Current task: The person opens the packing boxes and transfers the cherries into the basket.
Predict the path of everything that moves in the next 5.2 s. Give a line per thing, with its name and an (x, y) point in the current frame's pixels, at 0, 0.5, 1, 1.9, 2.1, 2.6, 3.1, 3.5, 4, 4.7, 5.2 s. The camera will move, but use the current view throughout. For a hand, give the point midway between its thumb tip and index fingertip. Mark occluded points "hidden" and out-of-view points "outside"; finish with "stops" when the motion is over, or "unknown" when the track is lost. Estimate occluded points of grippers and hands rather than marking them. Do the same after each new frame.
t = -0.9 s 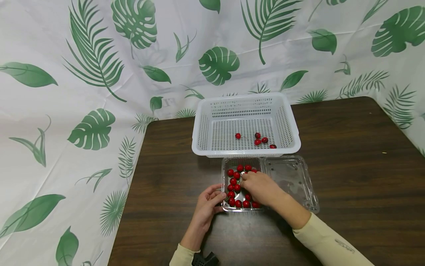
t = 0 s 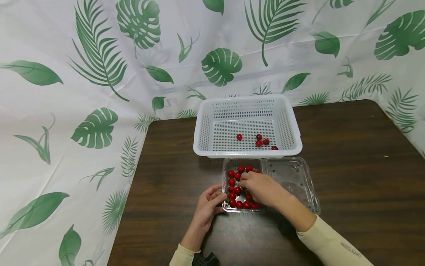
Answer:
red cherry: hidden hidden (244, 179) (262, 148) stops
red cherry: (238, 191) (238, 191) (238, 191) (238, 191) (238, 191) (238, 191) (238, 191) (238, 191) (239, 190) (240, 189) (241, 182)
right hand: (245, 187) (243, 185) (245, 179) (261, 150) (263, 148) (265, 147) (260, 153) (241, 182) (239, 192) (241, 192) (242, 184)

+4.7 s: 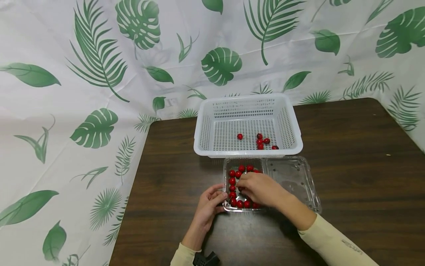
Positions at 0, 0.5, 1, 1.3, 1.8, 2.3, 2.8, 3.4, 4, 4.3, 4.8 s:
red cherry: (240, 188) (241, 181) (251, 161) (258, 152) (264, 146) (266, 146) hidden hidden hidden hidden hidden
right hand: (241, 191) (243, 183) (251, 164) (258, 156) (265, 150) (266, 147) (267, 149) (248, 184) (248, 199) stops

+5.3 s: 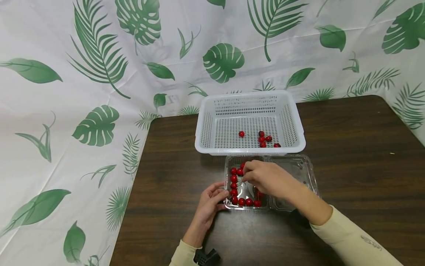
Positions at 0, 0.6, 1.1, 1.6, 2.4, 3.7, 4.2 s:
right hand: (247, 182) (258, 161) (268, 148) (272, 144) (253, 169) (252, 198) (248, 191)

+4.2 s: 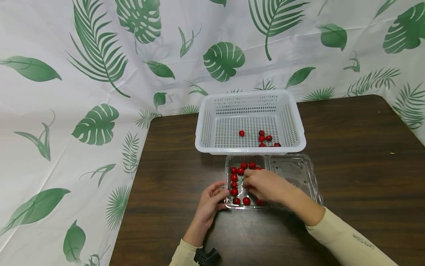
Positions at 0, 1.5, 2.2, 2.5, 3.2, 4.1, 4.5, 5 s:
red cherry: (234, 192) (234, 192) (234, 192) (234, 192) hidden hidden (240, 179) (248, 166)
right hand: (248, 191) (271, 143) (275, 144) (254, 163) (236, 198) (239, 194) (243, 181) (249, 169)

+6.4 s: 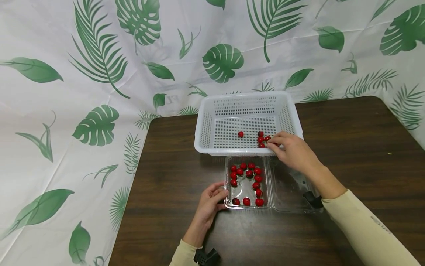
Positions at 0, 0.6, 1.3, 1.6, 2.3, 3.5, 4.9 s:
red cherry: (246, 202) (246, 202) (246, 202) (247, 200) (248, 196) (264, 148) hidden
right hand: (270, 146) (270, 148) (244, 195) (243, 202) (245, 196) (263, 150) (264, 149)

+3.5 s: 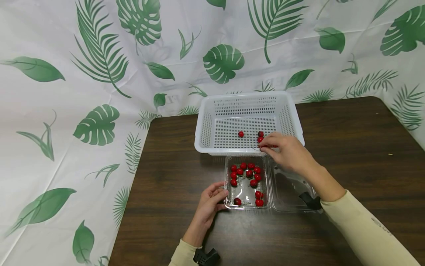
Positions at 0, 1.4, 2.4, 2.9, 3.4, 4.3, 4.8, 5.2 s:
dark red cherry: (237, 202) (237, 202) (237, 201) (238, 197) (241, 186) (259, 147) (267, 141) (269, 142)
right hand: (263, 150) (264, 150) (238, 202) (239, 197) (242, 187) (262, 149) (269, 143) (270, 143)

